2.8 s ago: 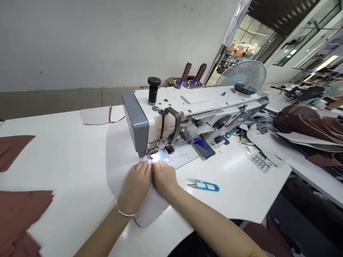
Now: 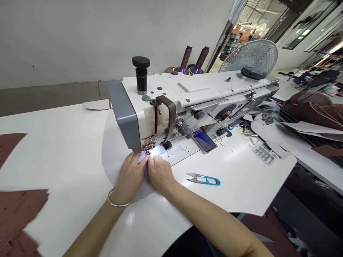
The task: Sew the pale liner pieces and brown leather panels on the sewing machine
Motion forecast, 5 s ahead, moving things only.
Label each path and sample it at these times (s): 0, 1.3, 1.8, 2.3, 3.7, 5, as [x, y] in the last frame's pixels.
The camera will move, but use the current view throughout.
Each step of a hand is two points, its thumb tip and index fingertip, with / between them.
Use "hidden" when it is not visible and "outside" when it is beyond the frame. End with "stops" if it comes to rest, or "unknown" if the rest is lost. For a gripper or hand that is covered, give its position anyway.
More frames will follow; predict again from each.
pale-backed leather panel with brown edge trim: [117, 150] [116, 145] [115, 141] [117, 142] [103, 135] [118, 124]
left hand: [142, 163]/[149, 156] [142, 163]/[148, 157] [143, 165]/[147, 159] [142, 165]/[146, 159] [138, 162]/[142, 156] [135, 137]/[133, 135]
right hand: [153, 164]/[150, 166] [151, 165]/[149, 165] [151, 164]/[149, 164] [151, 164]/[149, 163] [145, 166]/[143, 165] [145, 174]/[148, 180]

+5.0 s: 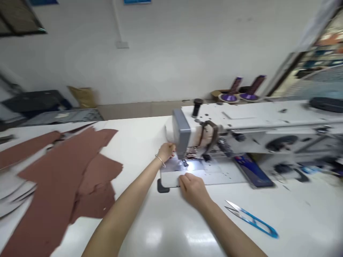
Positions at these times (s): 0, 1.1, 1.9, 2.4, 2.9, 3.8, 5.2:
brown leather panel with pale backing: [67, 158] [96, 170] [156, 201] [155, 188] [153, 179] [146, 170] [148, 170]
left hand: [178, 146]/[175, 145] [96, 166]/[101, 162] [136, 195]/[148, 188] [125, 163]/[123, 157] [122, 170]/[123, 160] [176, 175]/[182, 170] [177, 176]/[190, 169]
right hand: [182, 179]/[182, 185] [177, 181]/[176, 184] [169, 209]/[164, 209] [182, 197]/[186, 201] [186, 180]/[182, 183] [192, 180]/[188, 181] [192, 180]/[188, 181]

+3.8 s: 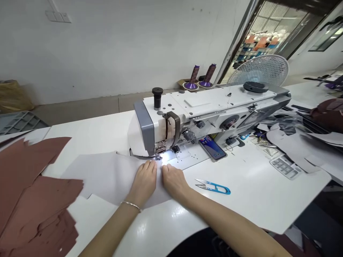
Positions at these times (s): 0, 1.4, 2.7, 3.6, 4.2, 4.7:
left hand: [151, 172]/[157, 165] [153, 172]/[164, 162] [152, 171]/[164, 162] [155, 173]/[162, 165] [156, 167]/[160, 160] [155, 167]/[161, 160]

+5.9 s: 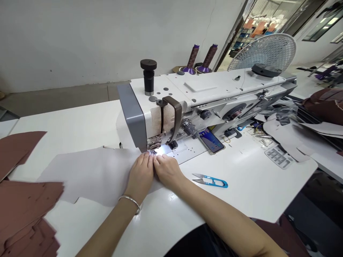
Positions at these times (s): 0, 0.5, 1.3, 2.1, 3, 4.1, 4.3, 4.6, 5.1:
brown leather panel with pale backing: [99, 173] [98, 169] [93, 151] [100, 135] [100, 132] [107, 156] [101, 156] [75, 159] [77, 156]
left hand: [149, 165]/[152, 157] [145, 163]/[149, 156] [147, 165]/[152, 159] [150, 168]/[154, 162] [145, 161]/[150, 153] [151, 165]/[147, 164] [148, 163]/[145, 165] [147, 160]/[152, 158] [147, 160]/[151, 159]

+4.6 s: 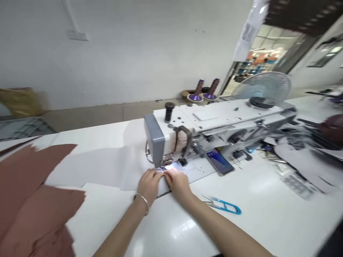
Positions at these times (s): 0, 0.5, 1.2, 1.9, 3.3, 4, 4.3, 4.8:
brown leather panel with pale backing: [102, 168] [104, 166] [104, 165] [104, 165] [167, 244] [163, 232] stops
right hand: [167, 173]/[165, 174] [171, 179]/[168, 181] [169, 179]/[166, 176] [169, 178]/[166, 177] [171, 181]/[169, 183] stops

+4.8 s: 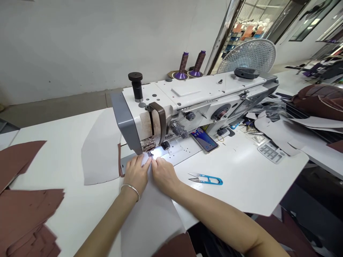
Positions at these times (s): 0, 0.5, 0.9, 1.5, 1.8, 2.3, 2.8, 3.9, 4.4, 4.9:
brown leather panel with pale backing: [150, 213] [149, 211] [149, 207] [149, 203] [149, 201] [150, 199] [145, 196] [137, 178] [132, 167] [126, 158]

